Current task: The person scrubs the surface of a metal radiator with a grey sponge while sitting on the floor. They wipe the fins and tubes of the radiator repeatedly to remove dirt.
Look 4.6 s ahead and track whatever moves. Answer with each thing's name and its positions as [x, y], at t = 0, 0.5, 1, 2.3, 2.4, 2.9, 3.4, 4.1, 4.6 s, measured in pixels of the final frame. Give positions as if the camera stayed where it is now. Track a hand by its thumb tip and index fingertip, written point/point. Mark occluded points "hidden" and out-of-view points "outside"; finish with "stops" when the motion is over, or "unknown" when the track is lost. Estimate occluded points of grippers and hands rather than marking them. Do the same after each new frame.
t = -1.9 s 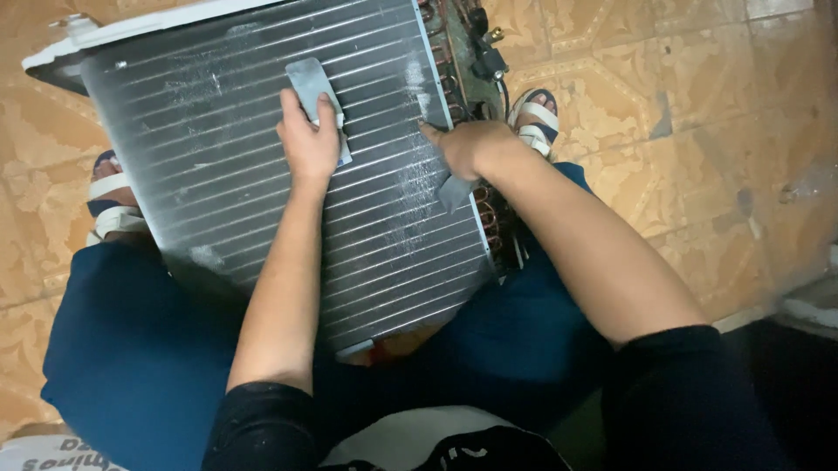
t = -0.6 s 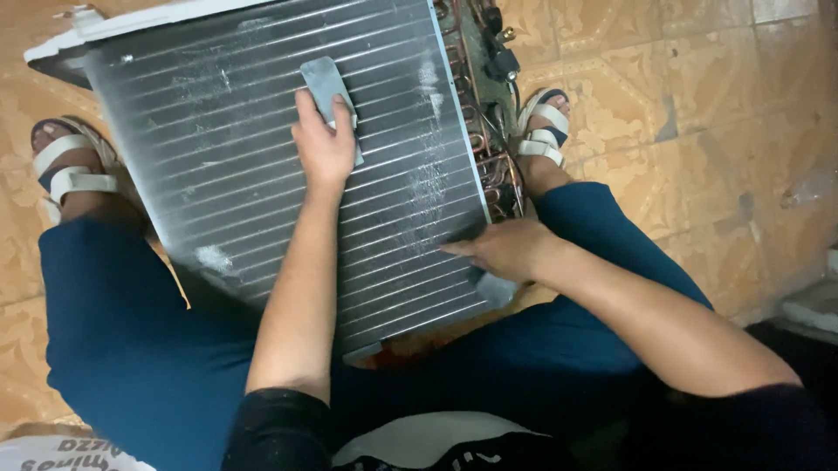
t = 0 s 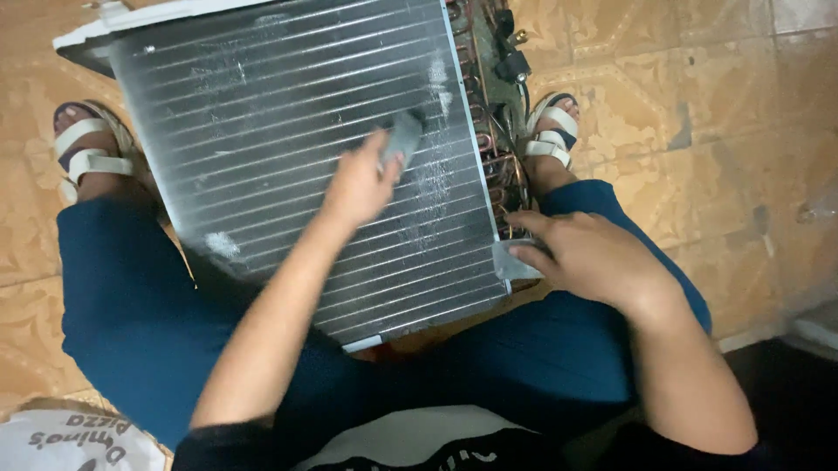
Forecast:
flat grey scraper plate: [401, 141] hidden hidden hidden hidden hidden hidden hidden [371, 148]
flat grey scraper plate: [516, 260] [488, 272] [488, 286] [458, 212] [447, 194] [498, 109] [473, 131] [480, 116] [402, 104]
left hand: [396, 158]/[393, 150] [423, 241]/[436, 224] [422, 248]/[442, 234] [340, 259]/[364, 228] [343, 242]/[362, 217] [367, 253]/[382, 231] [373, 260]/[387, 236] [379, 237]/[384, 188] [402, 152]/[362, 135]
right hand: [522, 249]/[510, 226] [496, 261]/[485, 234] [490, 275]/[483, 247] [473, 215]/[475, 203] [469, 208]/[473, 197] [524, 128]/[509, 109] [486, 143]/[478, 125] [505, 159]/[486, 112] [398, 154]/[415, 94]

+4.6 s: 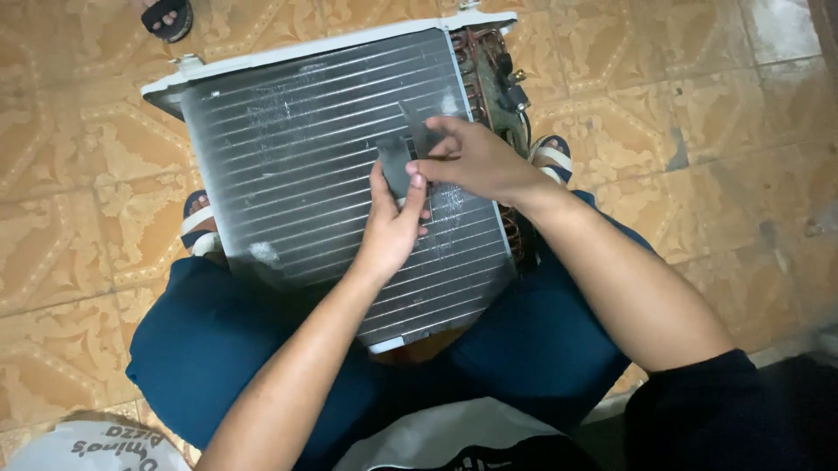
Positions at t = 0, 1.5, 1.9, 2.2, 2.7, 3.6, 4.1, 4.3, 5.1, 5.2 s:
flat grey scraper plate: [394, 167] [444, 153] [445, 152] [445, 155] [449, 151] stops
flat grey scraper plate: [420, 131] [473, 132] [471, 128] stops
left hand: [420, 169]/[386, 158] [449, 158]/[442, 154] [451, 158]/[442, 158] [446, 163]/[440, 154] [453, 164]/[439, 146] [453, 160]/[443, 148] stops
right hand: [417, 170]/[431, 124] [473, 143]/[487, 133] [472, 140]/[484, 126] [471, 143]/[482, 127] [468, 143]/[481, 132] [471, 146]/[482, 135] [468, 143]/[480, 136] [469, 140]/[480, 128] [470, 140]/[484, 134] [471, 141]/[485, 137]

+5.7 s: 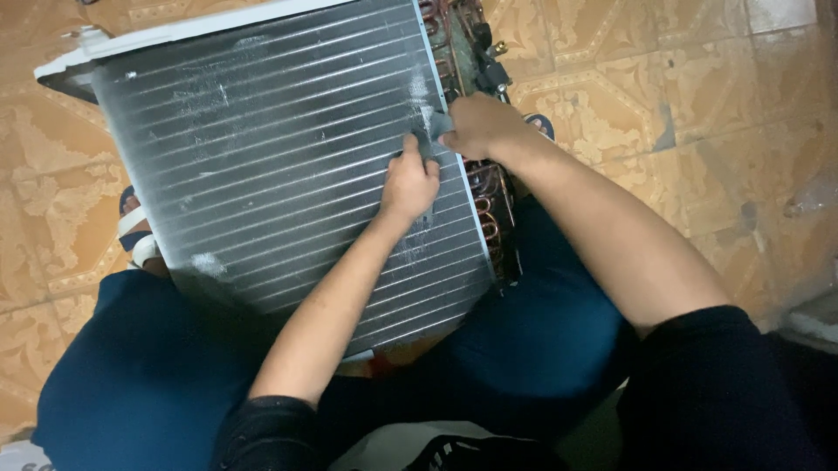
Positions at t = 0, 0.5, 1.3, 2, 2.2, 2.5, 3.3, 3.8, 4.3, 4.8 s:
flat grey scraper plate: [426, 150] [428, 149] [424, 147] [425, 146] [425, 146] [426, 146] [422, 143] [424, 144] [421, 133] [419, 131]
left hand: [427, 162]/[419, 151] [429, 165]/[412, 136] [424, 162]/[412, 140] [426, 161]/[413, 136] [425, 162]/[415, 138] [423, 162]/[416, 139] [423, 158]/[411, 133] [423, 156]/[416, 130] [420, 151]/[410, 121] [420, 148]/[406, 118]

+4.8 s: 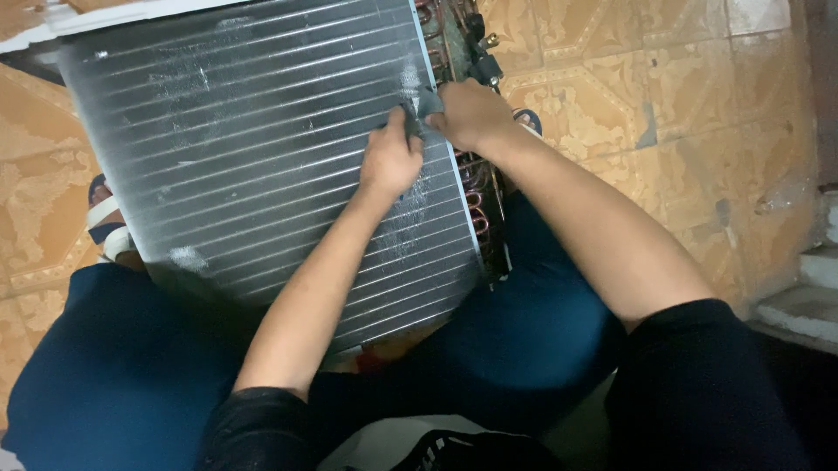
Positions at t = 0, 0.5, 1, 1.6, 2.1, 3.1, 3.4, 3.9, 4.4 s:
right hand: [435, 119]/[450, 112] [433, 118]/[449, 114] [433, 120]/[450, 117] [431, 103]/[447, 99] [432, 117]/[446, 110] [434, 117]/[450, 108] [435, 117]/[451, 107] [424, 104]/[439, 96] [431, 112]/[443, 106]

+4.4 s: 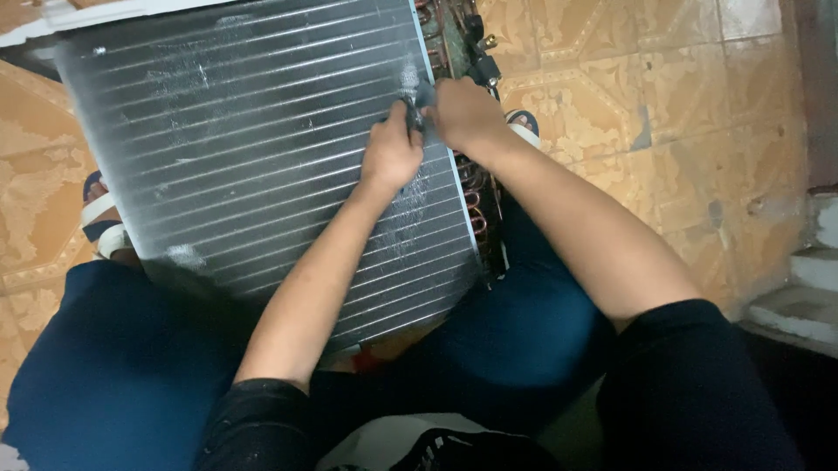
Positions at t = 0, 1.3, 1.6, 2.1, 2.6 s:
flat grey scraper plate: [426, 96] [424, 94] [425, 93] [419, 94] [432, 68]
left hand: [407, 135]/[406, 118] [403, 132]/[401, 109] stops
right hand: [431, 112]/[443, 106] [431, 111]/[443, 105] [430, 108]/[442, 101] [422, 112]/[437, 107] [439, 85]/[450, 74]

